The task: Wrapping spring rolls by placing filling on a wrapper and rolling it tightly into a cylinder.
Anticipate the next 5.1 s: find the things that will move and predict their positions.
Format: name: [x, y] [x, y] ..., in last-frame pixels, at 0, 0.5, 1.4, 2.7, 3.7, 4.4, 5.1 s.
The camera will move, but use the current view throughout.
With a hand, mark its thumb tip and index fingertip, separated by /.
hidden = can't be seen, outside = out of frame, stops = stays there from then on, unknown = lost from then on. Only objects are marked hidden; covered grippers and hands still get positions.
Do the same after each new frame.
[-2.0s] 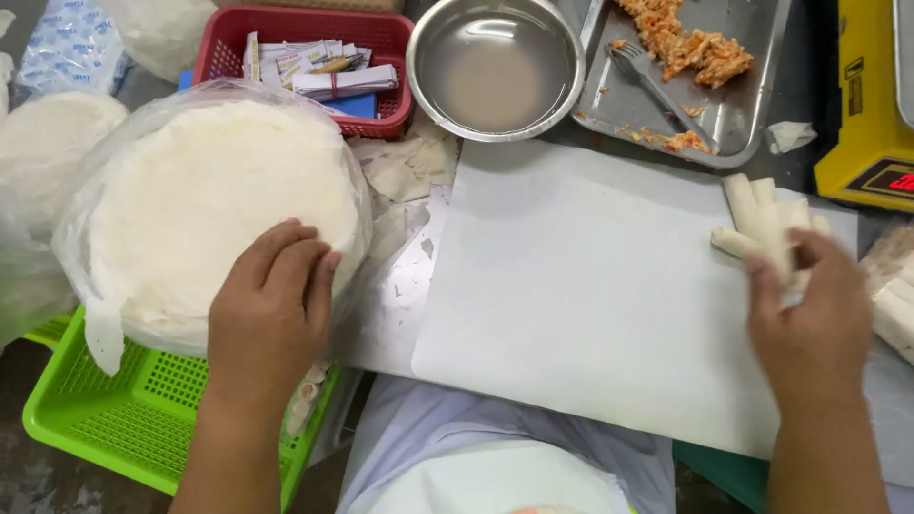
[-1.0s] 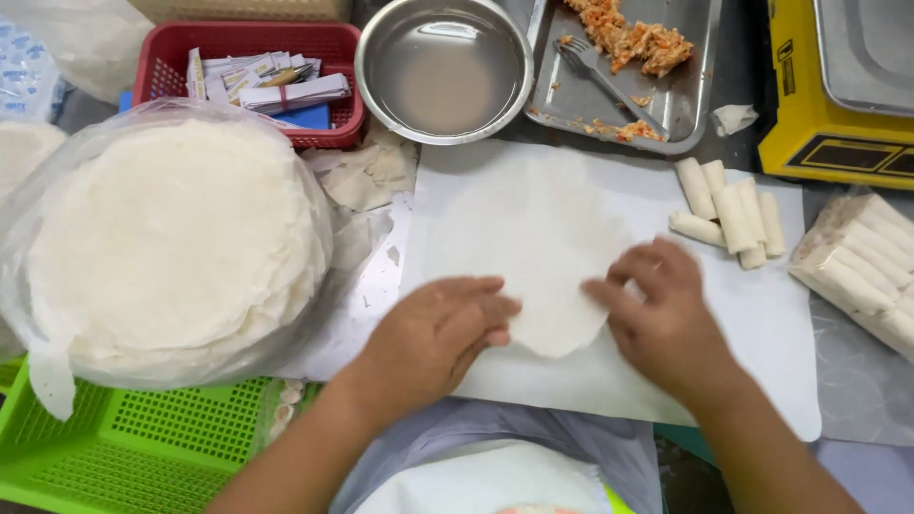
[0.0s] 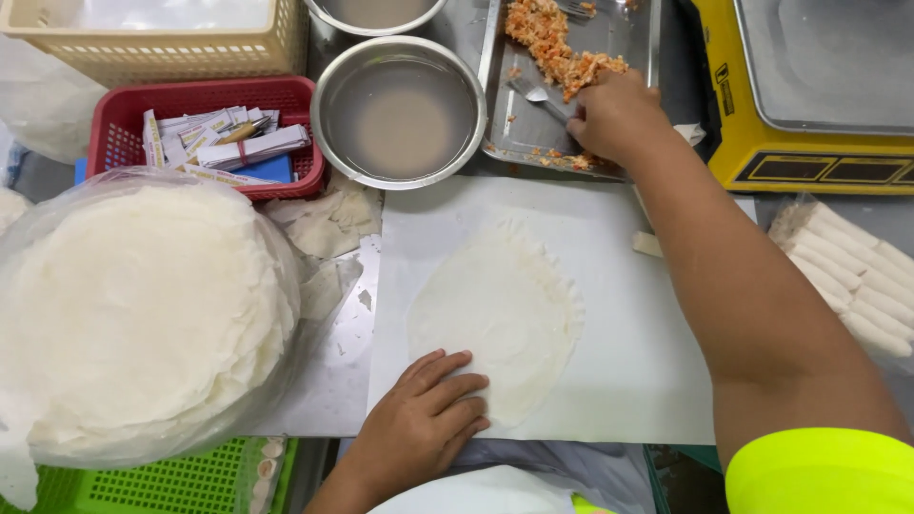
metal fork: [560, 111] [661, 126] [574, 334] [608, 234] stops
spring roll wrapper: [494, 323] [494, 323] [494, 323] [486, 311] [490, 311] [507, 312] [495, 303]
portion of orange filling: hidden [593, 158] [500, 339] [484, 350] [494, 336] hidden hidden
left hand: [487, 416]/[478, 410] [484, 418]/[476, 412] [480, 409]/[478, 406] [462, 293]/[460, 289] [463, 333]/[456, 330] [473, 357]/[492, 347] [479, 358]/[509, 336]
right hand: [571, 119]/[586, 126] [709, 139]/[690, 121] [630, 344]/[590, 326] [514, 328]/[509, 315] [526, 329]/[529, 333] [549, 383]/[524, 339] [517, 367]/[505, 354]

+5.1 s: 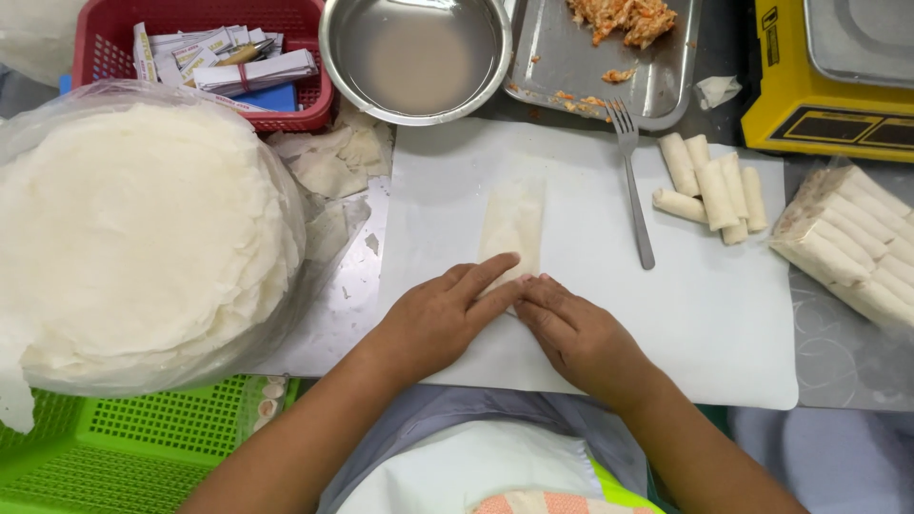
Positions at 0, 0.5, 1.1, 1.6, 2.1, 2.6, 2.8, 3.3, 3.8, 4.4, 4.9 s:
spring roll wrapper: [513, 243] [515, 241] [513, 207] [506, 293] [504, 313] [503, 323] [502, 320] [497, 304] [500, 291] [505, 264] [509, 352]
left hand: [488, 303]/[521, 283] [505, 257]/[503, 245] [508, 250]/[514, 244] [466, 324]/[496, 311] [477, 344]/[499, 322] [473, 348]/[491, 325] [483, 338]/[491, 321] [483, 303]/[474, 302] [485, 277]/[477, 283] [489, 237]/[481, 245] [493, 342]/[482, 346]
right hand: [527, 314]/[516, 300] [530, 266]/[530, 259] [534, 216]/[533, 203] [531, 125]/[464, 76] [602, 277]/[511, 272] [551, 302]/[478, 261] [595, 322]/[523, 284] [510, 309]/[519, 291] [531, 269]/[516, 238] [520, 215]/[513, 185] [518, 369]/[522, 347]

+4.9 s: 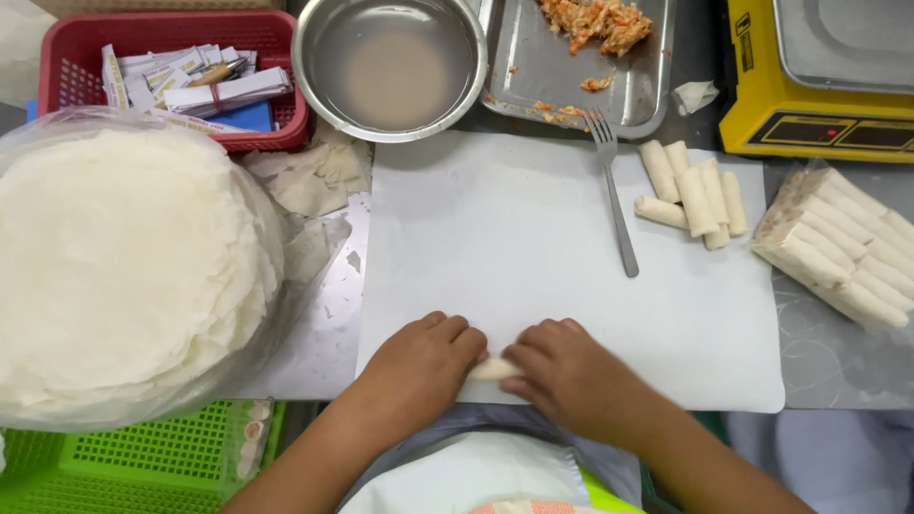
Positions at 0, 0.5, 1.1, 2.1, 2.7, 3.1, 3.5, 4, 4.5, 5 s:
metal fork: [614, 196] [614, 196] [614, 196] [614, 196] [662, 120] [685, 103] [643, 93] [612, 100] [549, 326] [539, 330]
spring roll wrapper: [494, 368] [729, 178] stops
spring roll wrapper: hidden [81, 266] [140, 259] [497, 293] stops
portion of orange filling: hidden hidden hidden hidden [578, 111] [578, 111] [562, 104] [547, 102] [488, 341] [492, 347]
left hand: [478, 358]/[467, 362] [196, 321]/[158, 296] [137, 240]/[153, 247] [477, 377]/[494, 374] [485, 374]/[487, 376] [485, 370]/[485, 367] [485, 366]/[486, 360] [484, 364]/[485, 360] [472, 356]/[481, 355] [461, 363]/[477, 363]
right hand: [503, 386]/[507, 362] [737, 198]/[740, 203] [608, 238]/[607, 208] [614, 305]/[573, 285] [672, 146]/[684, 116] [761, 113]/[673, 107] [670, 95]/[641, 92] [628, 105]/[597, 97] [627, 348]/[560, 323] [598, 342]/[552, 319]

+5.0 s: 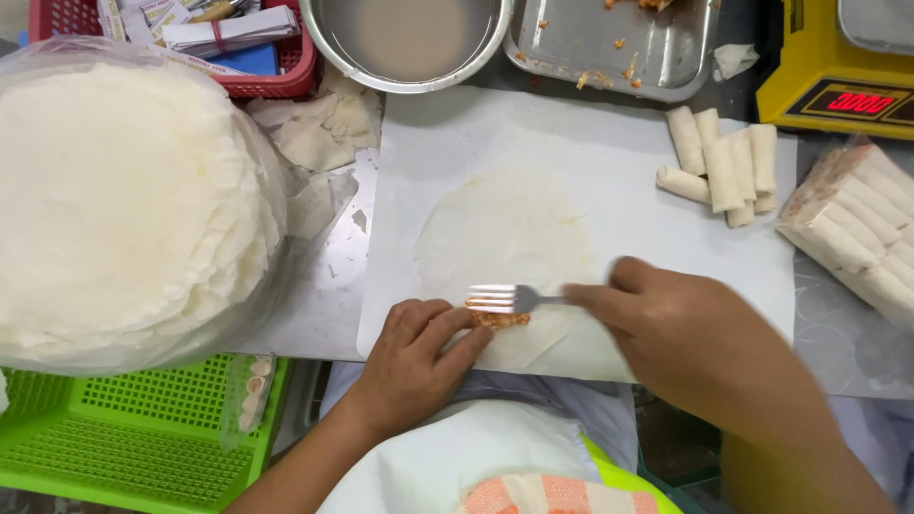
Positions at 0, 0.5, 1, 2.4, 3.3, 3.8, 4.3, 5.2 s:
metal fork: [550, 300] [676, 143] [665, 144] stops
spring roll wrapper: [506, 264] [506, 249] [503, 237] [503, 230] [533, 230] [521, 225] [526, 227] [505, 285]
portion of orange filling: [498, 316] [507, 301] [507, 292] hidden hidden hidden hidden hidden
left hand: [466, 331]/[483, 331] [472, 312]/[477, 308] [497, 311]/[505, 273] [453, 273]/[429, 243] [496, 282]/[522, 263] [493, 282]/[523, 263] [508, 238]/[505, 238] [470, 329]/[508, 300]
right hand: [610, 316]/[563, 290] [712, 211]/[696, 152] [509, 309]/[513, 286] [518, 278]/[492, 251] [552, 294]/[541, 266] [524, 309]/[519, 293] [538, 249]/[548, 253] [521, 152]/[482, 101]

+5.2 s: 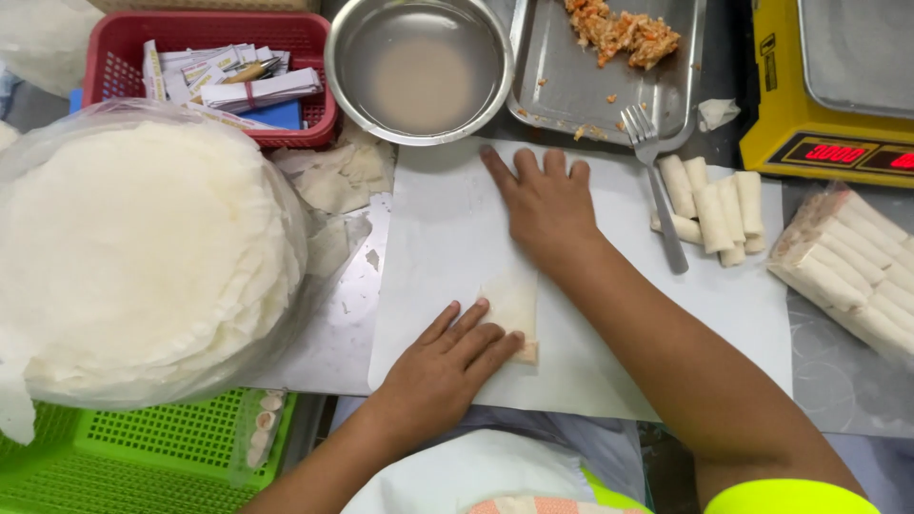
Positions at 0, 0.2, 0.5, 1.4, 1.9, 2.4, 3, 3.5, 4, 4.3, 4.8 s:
spring roll wrapper: [511, 321] [509, 325] [507, 326] [509, 329] [509, 318] [512, 309] [513, 295] [516, 271] [505, 294] [660, 278] [716, 285]
left hand: [479, 363]/[515, 336] [471, 362]/[512, 339] [483, 358]/[511, 338] [495, 360]/[504, 343] [500, 342]/[494, 333] [500, 332]/[495, 318] [492, 270]/[486, 273] [504, 238]/[491, 245] [491, 278]/[486, 274] [460, 327]/[468, 313] [219, 250]/[202, 237]
right hand: [526, 196]/[488, 150] [521, 224]/[447, 196] [588, 291]/[502, 276] [608, 305]/[541, 261] [515, 343]/[517, 335] [517, 335]/[521, 323] [534, 284]/[535, 287] [539, 232]/[537, 238] [519, 311]/[514, 284] [674, 300]/[687, 280] [681, 309]/[717, 282]

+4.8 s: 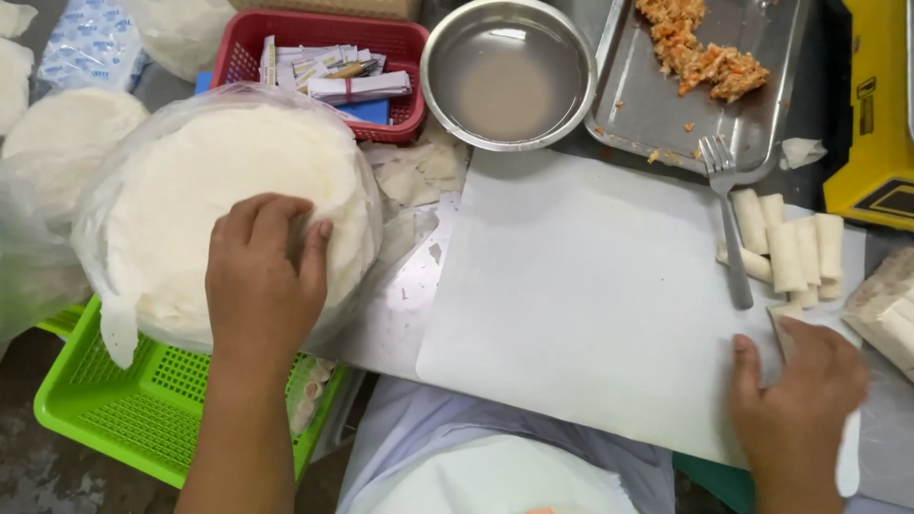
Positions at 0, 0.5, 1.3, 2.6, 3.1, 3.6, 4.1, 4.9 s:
metal fork: [728, 224] [728, 224] [728, 224] [666, 240] [717, 188] [769, 132] [731, 107] [737, 145]
spring roll wrapper: [233, 211] [239, 212] [563, 303] stops
left hand: [317, 224]/[305, 209] [193, 196]/[184, 204] [513, 375]/[545, 370] [516, 371]/[540, 373] [519, 368]/[537, 374] [520, 370]/[535, 375] [522, 366]/[533, 370] [523, 374]/[542, 368]
right hand: [744, 346]/[786, 323] [610, 344]/[618, 305] [651, 350]/[617, 334] [696, 263]/[688, 254] [758, 228]/[736, 189] [790, 178]/[783, 132] [756, 143]/[722, 116] [762, 156]/[726, 144]

